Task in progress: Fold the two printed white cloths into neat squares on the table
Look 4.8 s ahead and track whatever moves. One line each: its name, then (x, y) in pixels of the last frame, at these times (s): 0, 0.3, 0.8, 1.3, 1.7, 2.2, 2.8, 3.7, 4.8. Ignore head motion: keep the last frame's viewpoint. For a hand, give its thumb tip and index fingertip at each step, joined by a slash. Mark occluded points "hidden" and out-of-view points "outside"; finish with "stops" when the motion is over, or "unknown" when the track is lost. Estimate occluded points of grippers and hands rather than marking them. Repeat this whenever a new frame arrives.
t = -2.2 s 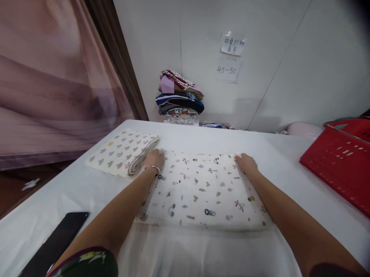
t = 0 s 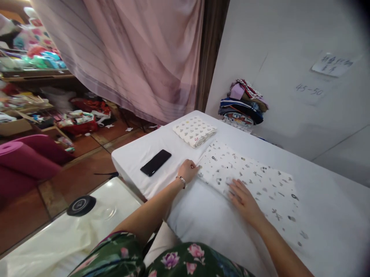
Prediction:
white cloth with small animal print: (249, 178) (247, 175) (236, 182) (233, 183) (233, 183) (232, 183) (232, 186) (248, 174) (238, 176)
left hand: (198, 168)/(195, 170) (195, 167)/(193, 169) (198, 167)/(194, 169) (196, 167)/(194, 169) (197, 167)/(194, 169) (196, 166)/(194, 169) (195, 169)/(195, 167) (194, 169)/(195, 168) (200, 167)/(199, 162)
right hand: (231, 196)/(229, 186) (219, 162)/(215, 160) (213, 151)/(210, 151) (210, 148)/(208, 147) (216, 144)/(215, 140) (214, 141)/(213, 139) (209, 144)/(211, 140) (211, 148)/(215, 143) (240, 179)/(245, 171)

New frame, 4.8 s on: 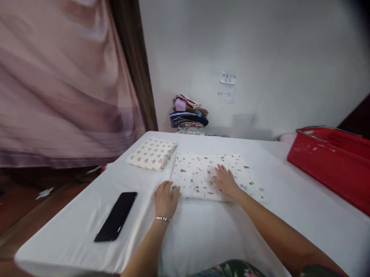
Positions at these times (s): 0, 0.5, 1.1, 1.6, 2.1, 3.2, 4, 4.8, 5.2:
white cloth with small animal print: (211, 175) (211, 175) (215, 177) (213, 180) (218, 182) (213, 176) (211, 172) (216, 174) (217, 174)
left hand: (177, 187)/(173, 182) (188, 184)/(182, 176) (187, 184)/(182, 176) (186, 186)/(181, 177) (196, 167)/(190, 160) (192, 158)/(187, 154) (215, 197)/(213, 183) (252, 194)/(252, 189) (251, 193)/(252, 188)
right hand: (213, 177)/(214, 168) (261, 184)/(263, 180) (247, 165)/(248, 169) (238, 154)/(239, 154) (238, 155)/(240, 155) (233, 159)/(235, 154) (260, 179)/(259, 182) (269, 192)/(266, 189) (266, 191)/(266, 192)

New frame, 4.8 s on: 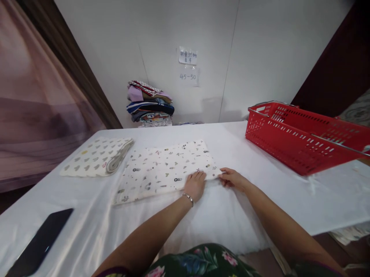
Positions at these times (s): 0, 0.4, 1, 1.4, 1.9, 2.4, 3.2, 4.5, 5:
left hand: (205, 181)/(207, 175) (204, 180)/(206, 175) (207, 186)/(207, 177) (188, 177)/(183, 168) (189, 180)/(185, 169) (145, 165)/(136, 161) (154, 156)/(149, 151) (153, 187)/(149, 176) (123, 190)/(119, 195)
right hand: (218, 176)/(219, 172) (217, 175)/(219, 176) (218, 177)/(221, 180) (220, 167)/(220, 169) (194, 160)/(199, 152) (184, 154)/(188, 145) (171, 156)/(173, 149) (215, 170)/(217, 175) (214, 174)/(214, 171)

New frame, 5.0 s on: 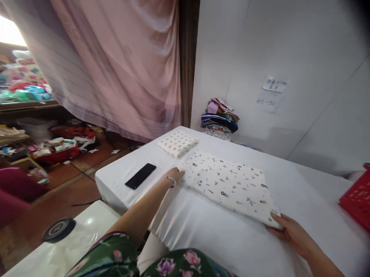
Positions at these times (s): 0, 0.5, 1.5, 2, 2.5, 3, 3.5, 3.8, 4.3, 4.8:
white cloth with small animal print: (225, 183) (226, 188) (222, 183) (224, 184) (215, 176) (198, 179) (194, 179) (193, 175) (194, 169) (216, 176)
left hand: (184, 171)/(180, 173) (180, 178)/(176, 177) (270, 226)/(270, 218) (270, 226)/(270, 216) (238, 195)/(238, 188) (184, 182)/(185, 181) (177, 180)/(182, 182) (175, 179)/(182, 181) (177, 174)/(183, 176) (261, 206)/(261, 197)
right hand: (269, 213)/(268, 210) (277, 234)/(275, 229) (278, 202)/(268, 207) (260, 174)/(259, 179) (247, 154)/(247, 153) (199, 151)/(201, 148) (192, 151)/(198, 148) (205, 155)/(205, 155) (181, 195)/(188, 172) (262, 201)/(258, 192)

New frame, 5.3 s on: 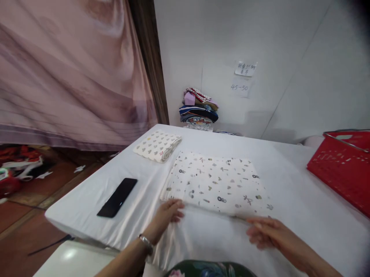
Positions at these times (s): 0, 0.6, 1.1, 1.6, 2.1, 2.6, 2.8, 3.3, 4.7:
white cloth with small animal print: (215, 183) (209, 183) (206, 185) (201, 184) (215, 179) (233, 130) (234, 155) (234, 92) (215, 170)
left hand: (181, 201)/(181, 202) (195, 202)/(202, 203) (162, 193)/(166, 192) (169, 189)/(170, 191) (172, 177)/(172, 172) (164, 53)/outside (169, 61)/(166, 12) (194, 50)/(191, 14) (199, 150)/(197, 147)
right hand: (257, 220)/(248, 221) (209, 161)/(209, 156) (191, 157)/(191, 151) (180, 157)/(180, 153) (205, 136)/(203, 132) (347, 44)/(352, 19) (319, 73)/(320, 51) (294, 60)/(307, 35) (235, 155)/(235, 149)

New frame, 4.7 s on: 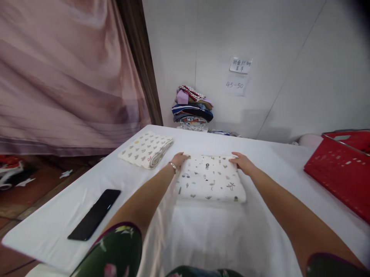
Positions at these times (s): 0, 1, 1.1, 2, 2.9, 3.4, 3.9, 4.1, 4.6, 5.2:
white cloth with small animal print: (209, 177) (206, 174) (206, 174) (208, 174) (195, 206) stops
left hand: (192, 155)/(190, 151) (200, 163)/(198, 154) (201, 166)/(197, 158) (184, 163)/(180, 159) (163, 191)/(159, 183) (166, 198)/(162, 188) (165, 198)/(162, 189) (165, 197)/(163, 189) (170, 201)/(167, 189) (174, 204)/(169, 189)
right hand: (230, 159)/(231, 152) (213, 162)/(213, 152) (210, 167)/(212, 157) (233, 167)/(235, 161) (241, 209)/(238, 203) (227, 195)/(230, 198) (228, 192)/(228, 191) (228, 192)/(229, 194) (221, 197)/(221, 182) (203, 200)/(212, 183)

